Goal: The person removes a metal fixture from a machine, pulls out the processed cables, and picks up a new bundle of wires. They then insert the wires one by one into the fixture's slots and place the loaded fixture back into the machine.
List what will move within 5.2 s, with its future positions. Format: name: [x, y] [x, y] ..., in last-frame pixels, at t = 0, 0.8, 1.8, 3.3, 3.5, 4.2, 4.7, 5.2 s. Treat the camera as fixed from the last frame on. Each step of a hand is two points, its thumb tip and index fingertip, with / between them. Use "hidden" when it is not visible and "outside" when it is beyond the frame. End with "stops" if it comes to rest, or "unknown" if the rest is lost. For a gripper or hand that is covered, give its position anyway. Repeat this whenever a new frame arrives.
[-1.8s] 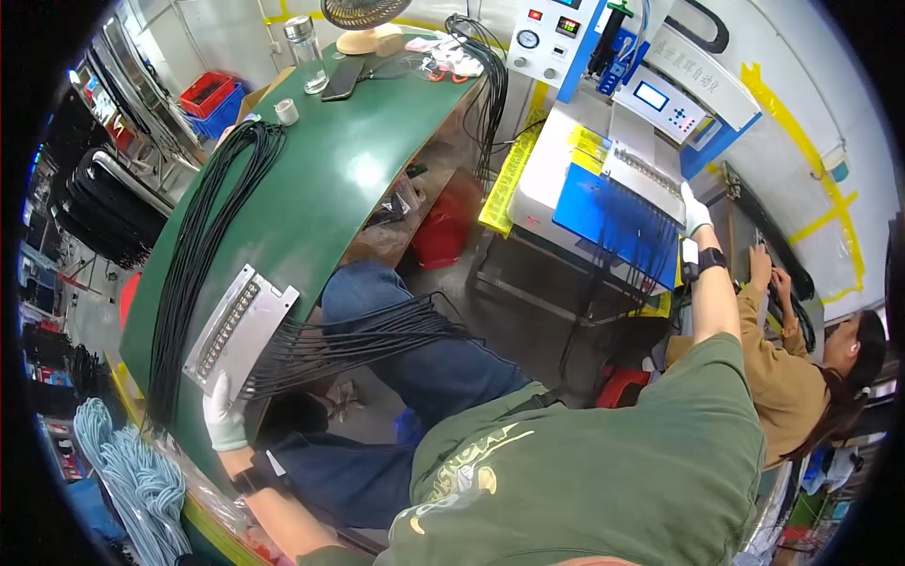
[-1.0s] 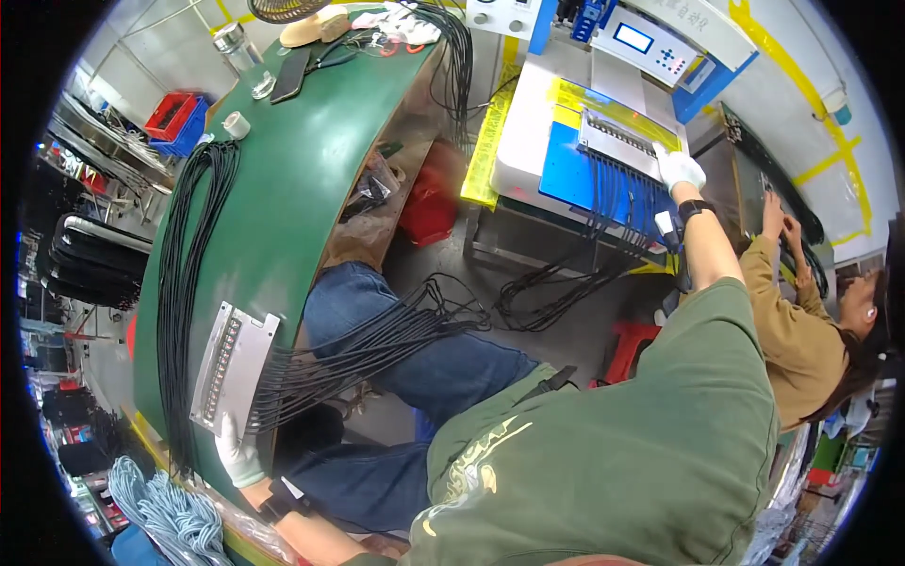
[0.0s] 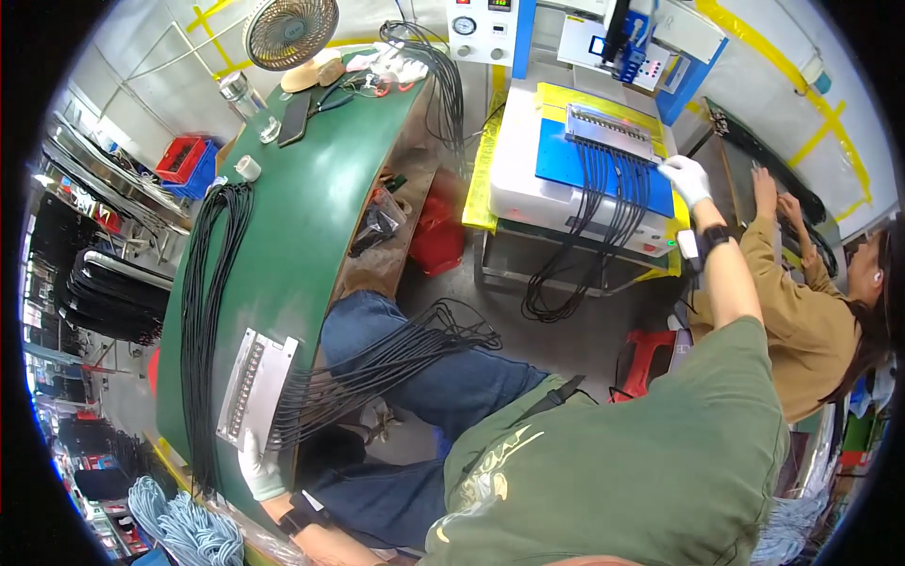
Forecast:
metal slotted cable fixture: [257, 389] [260, 392] [272, 375] [272, 432] [272, 433] [259, 458] [259, 458] [264, 467]
bundle of black cables: [385, 365] [389, 365] [359, 360] [315, 393] [319, 391] [351, 445] [208, 400] hidden
left hand: [245, 433]/[243, 415] [247, 436]/[244, 419] [297, 429]/[269, 428] [315, 430]/[256, 411] [315, 430]/[255, 413] [310, 441]/[318, 400] [188, 512]/[191, 492] [273, 490]/[267, 491]
right hand: [661, 170]/[663, 166] [622, 147]/[634, 146] [293, 331]/[321, 323] [296, 386]/[307, 411] [300, 386]/[309, 404] [367, 449]/[378, 446] [235, 204]/[218, 207] [307, 400]/[266, 402]

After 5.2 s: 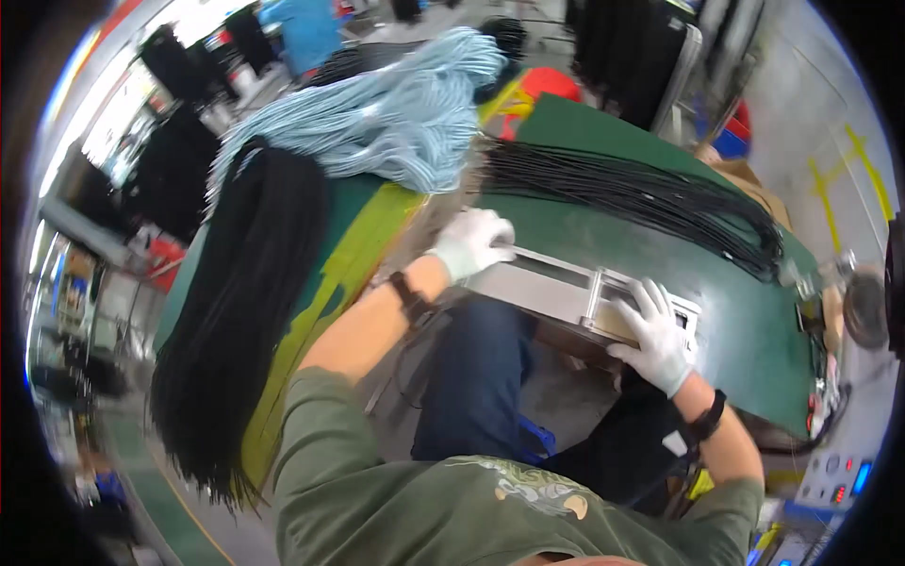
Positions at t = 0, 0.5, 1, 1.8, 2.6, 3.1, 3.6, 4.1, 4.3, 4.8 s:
metal slotted cable fixture: [588, 299] [585, 319] [584, 316] [589, 316] [585, 317] [588, 324] stops
bundle of black cables: hidden hidden hidden hidden [230, 250] [275, 338] [181, 293] [243, 302] [377, 286] [708, 340]
left hand: [516, 257]/[511, 245] [401, 250]/[386, 243] [297, 145]/[282, 148] [268, 159]/[275, 157] [227, 162]/[228, 166] [374, 291]/[365, 280] [262, 306]/[255, 294] [146, 329]/[146, 316] [164, 298]/[168, 280] [611, 289]/[612, 285]
right hand: [627, 345]/[633, 298] [625, 318]/[634, 279] [629, 309]/[638, 279] [636, 305]/[640, 278] [664, 276]/[661, 255] [332, 266]/[330, 279] [120, 397]/[181, 398] [798, 170]/[783, 160] [780, 224]/[767, 212] [824, 339]/[835, 330]

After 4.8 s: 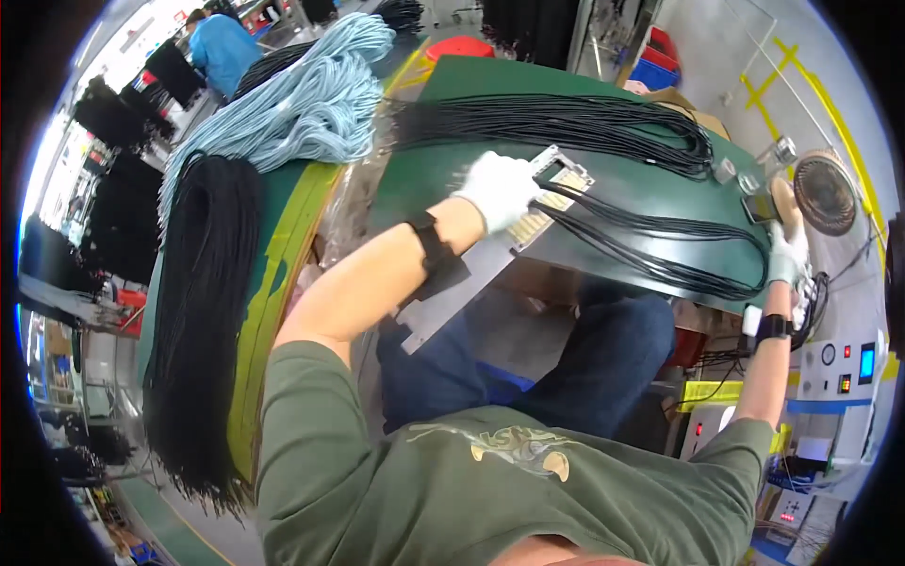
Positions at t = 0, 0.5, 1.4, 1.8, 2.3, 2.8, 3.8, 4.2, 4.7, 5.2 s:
left hand: [521, 205]/[523, 202] [527, 213]/[528, 184] [474, 249]/[467, 223] [489, 211]/[486, 204] [501, 226]/[498, 224] [485, 215]/[486, 208] [524, 250]/[520, 228] [509, 229]/[507, 226] [488, 209]/[486, 205] [507, 225]/[509, 213]
right hand: [778, 220]/[788, 211] [595, 226]/[593, 186] [575, 210]/[580, 199] [564, 226]/[569, 219] [525, 246]/[527, 232] [559, 239]/[561, 236] [564, 228]/[569, 220] [531, 241]/[535, 233] [566, 235]/[569, 231] [564, 237]/[567, 234]

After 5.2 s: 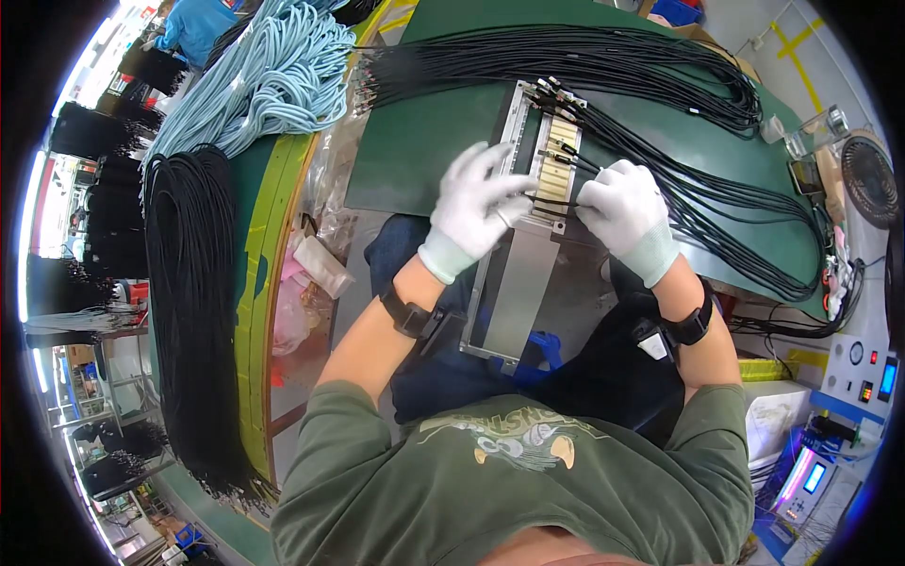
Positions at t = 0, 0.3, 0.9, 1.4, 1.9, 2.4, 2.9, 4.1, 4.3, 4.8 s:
left hand: [515, 195]/[517, 179] [539, 219]/[544, 191] [504, 179]/[497, 173] [491, 171]/[493, 165] [538, 202]/[540, 186] [528, 183]/[520, 179] [491, 161]/[490, 155] [537, 174]/[527, 171] [531, 175]/[523, 172] [499, 152]/[499, 146]
right hand: [587, 208]/[592, 204] [594, 178]/[600, 172] [573, 202]/[575, 195] [581, 193]/[581, 189] [591, 174]/[595, 165] [557, 194]/[561, 183] [592, 186]/[597, 184] [571, 182]/[577, 173] [561, 190]/[568, 180] [588, 175]/[592, 172]

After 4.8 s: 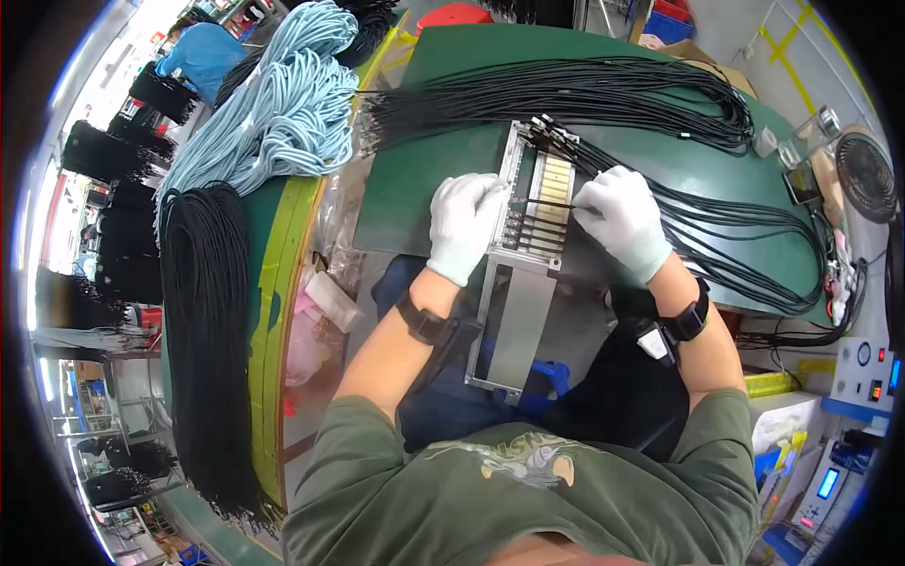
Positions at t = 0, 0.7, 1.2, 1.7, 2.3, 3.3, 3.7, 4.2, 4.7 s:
left hand: [498, 192]/[498, 186] [538, 231]/[542, 210] [517, 195]/[507, 191] [498, 191]/[492, 187] [508, 196]/[506, 186] [526, 190]/[516, 187] [498, 180]/[495, 174] [502, 185]/[504, 175] [539, 204]/[534, 187]
right hand: [584, 210]/[587, 207] [583, 185]/[589, 182] [581, 201]/[582, 190] [578, 204]/[581, 202] [583, 207]/[586, 207] [554, 204]/[560, 194] [587, 199]/[590, 195] [591, 203]/[594, 202] [594, 168]/[599, 161]

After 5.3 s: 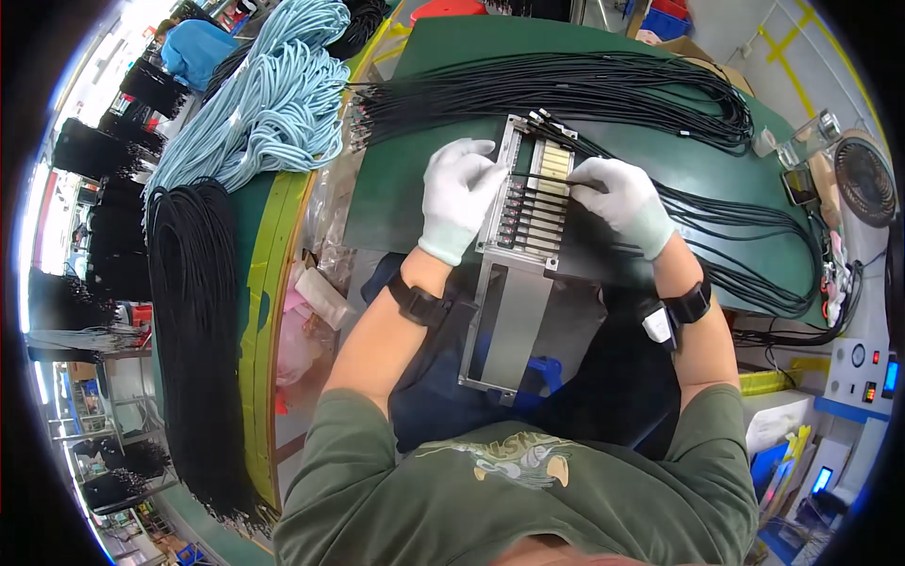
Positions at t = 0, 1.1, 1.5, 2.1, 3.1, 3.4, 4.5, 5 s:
left hand: [507, 176]/[498, 172] [509, 175]/[509, 164] [537, 201]/[541, 178] [504, 161]/[499, 156] [501, 160]/[490, 155] [500, 160]/[492, 158] [498, 158]/[499, 153] [540, 197]/[542, 173]
right hand: [565, 193]/[565, 183] [585, 182]/[589, 179] [591, 159]/[597, 153] [586, 175]/[587, 169] [563, 188]/[568, 176] [583, 176]/[588, 173] [580, 172]/[587, 173] [578, 171]/[585, 169]

